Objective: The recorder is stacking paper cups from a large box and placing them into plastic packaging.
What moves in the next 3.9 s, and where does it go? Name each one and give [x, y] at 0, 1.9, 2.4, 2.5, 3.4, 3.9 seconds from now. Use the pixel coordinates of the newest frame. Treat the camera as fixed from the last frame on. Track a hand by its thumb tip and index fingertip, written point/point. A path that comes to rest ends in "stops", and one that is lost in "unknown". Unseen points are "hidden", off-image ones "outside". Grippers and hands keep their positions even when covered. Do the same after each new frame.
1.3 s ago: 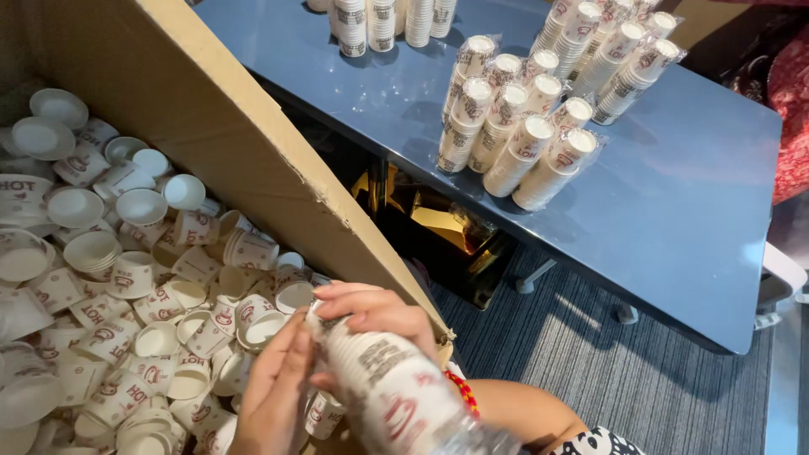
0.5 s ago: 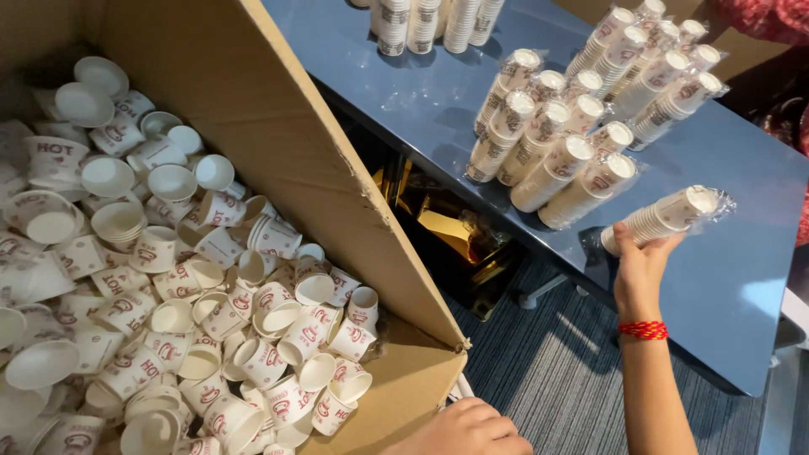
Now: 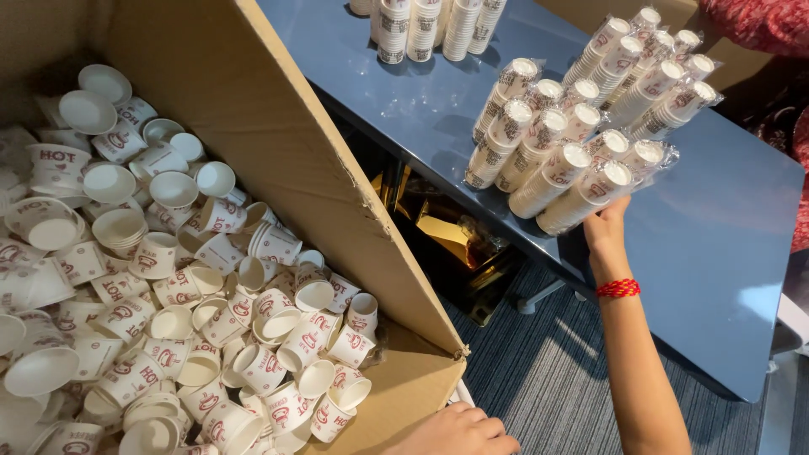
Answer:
white paper cup with red print: hidden hidden [14, 226] [21, 234] [42, 271] [26, 325]
left hand: outside/[499, 446] outside/[361, 446] [130, 450]/[115, 410] [87, 452]/[68, 418] outside outside
right hand: [580, 199]/[611, 177] [120, 253]/[71, 226] [50, 233]/[88, 220] [35, 222]/[79, 212] [34, 319]/[13, 254] [72, 367]/[6, 325]

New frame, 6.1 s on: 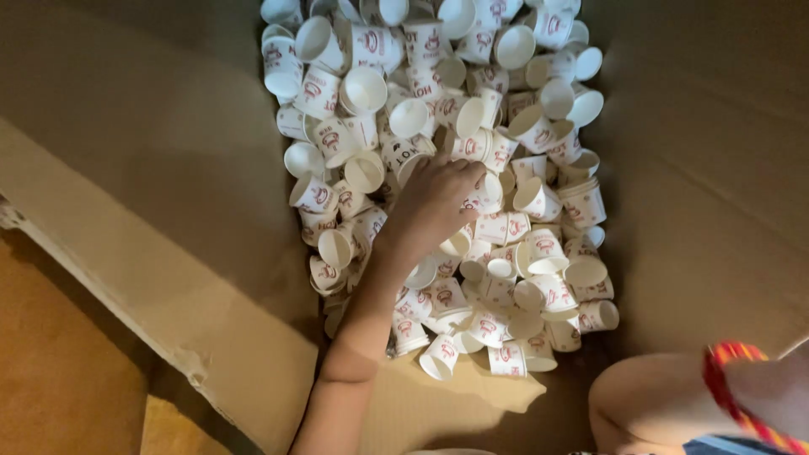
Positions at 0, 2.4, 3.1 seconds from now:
white paper cup with red print: [480, 196] [470, 142] [473, 145]
left hand: [475, 212]/[479, 176] [476, 169]/[476, 104] [458, 149]/[468, 106]
right hand: [733, 198]/[700, 167] [718, 444]/[709, 419] [552, 145]/[554, 116]

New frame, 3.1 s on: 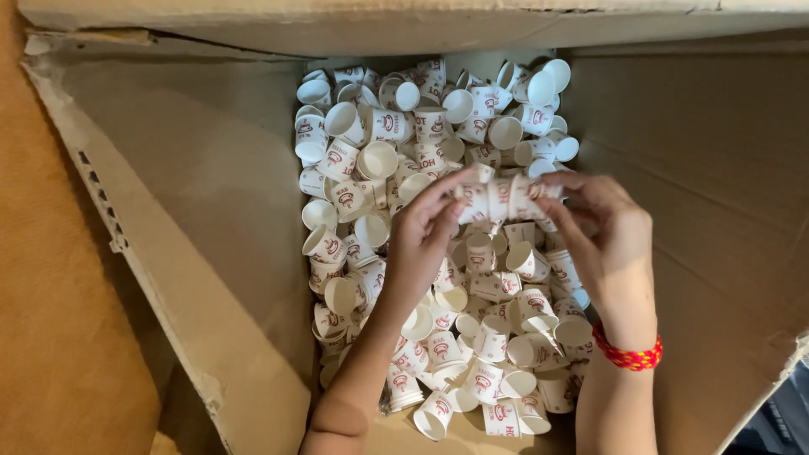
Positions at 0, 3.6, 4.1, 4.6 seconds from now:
left hand: [466, 205]/[474, 171] [467, 219]/[479, 189] [488, 226]/[485, 187] [494, 226]/[473, 180]
right hand: [543, 205]/[544, 183] [719, 427]/[733, 417] unknown

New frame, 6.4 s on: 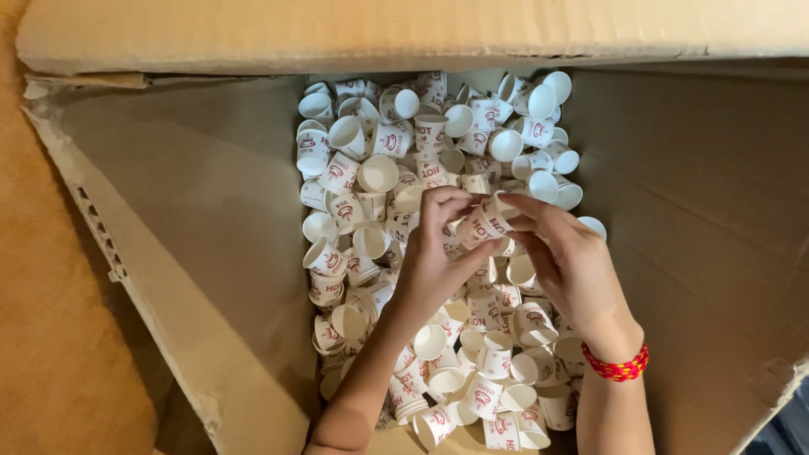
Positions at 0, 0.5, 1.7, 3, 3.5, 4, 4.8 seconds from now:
stack of nested paper cups: [475, 229] [461, 208] [446, 212] [463, 226] [447, 226] [461, 229] [464, 225]
left hand: [497, 243]/[467, 200] [472, 223]/[479, 186] [472, 230]/[462, 185] [490, 252]/[479, 188] [475, 237]/[465, 186] [488, 251]/[474, 186] [487, 251]/[472, 180]
right hand: [525, 236]/[510, 204] [515, 262]/[502, 237] [494, 227]/[490, 195] [509, 225]/[496, 228] [488, 238]/[484, 207] [510, 224]/[504, 196] [520, 216]/[506, 213]

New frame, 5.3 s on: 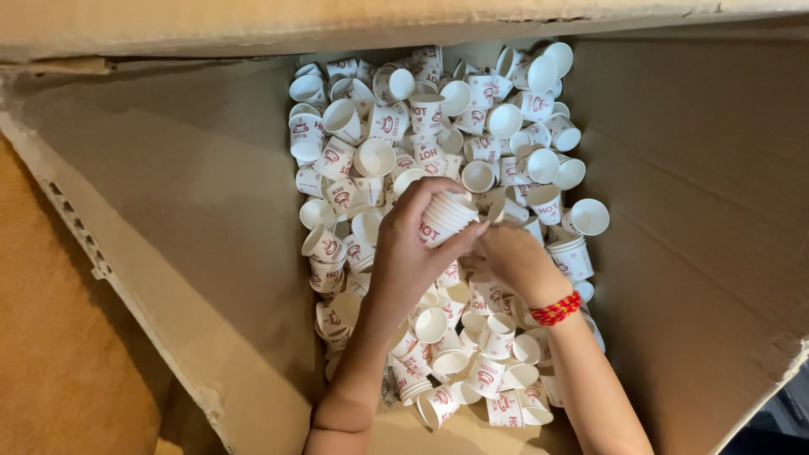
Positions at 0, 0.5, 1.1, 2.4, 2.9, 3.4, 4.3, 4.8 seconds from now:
stack of nested paper cups: [446, 219] [460, 233] [440, 228] [461, 237] [403, 215] [441, 219] [447, 228] [459, 235]
left hand: [480, 225]/[458, 191] [487, 249]/[478, 174] [477, 228]/[456, 214] [496, 247]/[475, 172] [384, 177]/[423, 183] [472, 231]/[450, 158] [476, 235]/[467, 166] [490, 254]/[469, 170]
right hand: [475, 260]/[476, 249] [496, 236]/[490, 176] [514, 266]/[498, 240] [502, 233]/[495, 222] [482, 242]/[466, 221] [482, 240]/[487, 202] [496, 290]/[491, 239] [499, 205]/[510, 183]

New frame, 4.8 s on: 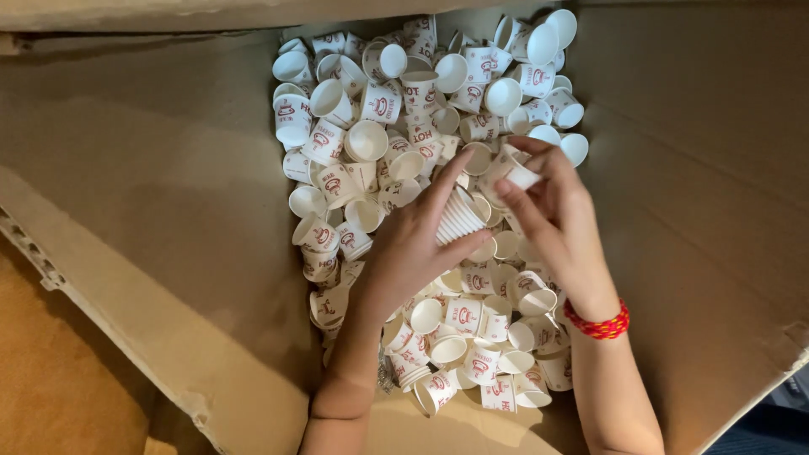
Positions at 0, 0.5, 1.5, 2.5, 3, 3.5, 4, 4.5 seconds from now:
stack of nested paper cups: [456, 217] [441, 206] [451, 207] [439, 204] [446, 208] [441, 211] [439, 211] [446, 221]
left hand: [490, 237]/[467, 147] [472, 210]/[455, 178] [484, 223]/[465, 160] [474, 217]/[455, 158] [479, 228]/[465, 157] [477, 234]/[462, 168] [469, 231]/[456, 165] [475, 246]/[450, 147]
right hand: [499, 186]/[511, 161] [486, 223]/[473, 204] [499, 193]/[485, 184] [511, 214]/[495, 176] [525, 222]/[522, 216] [501, 189]/[485, 183] [481, 231]/[473, 219] [488, 196]/[487, 173]

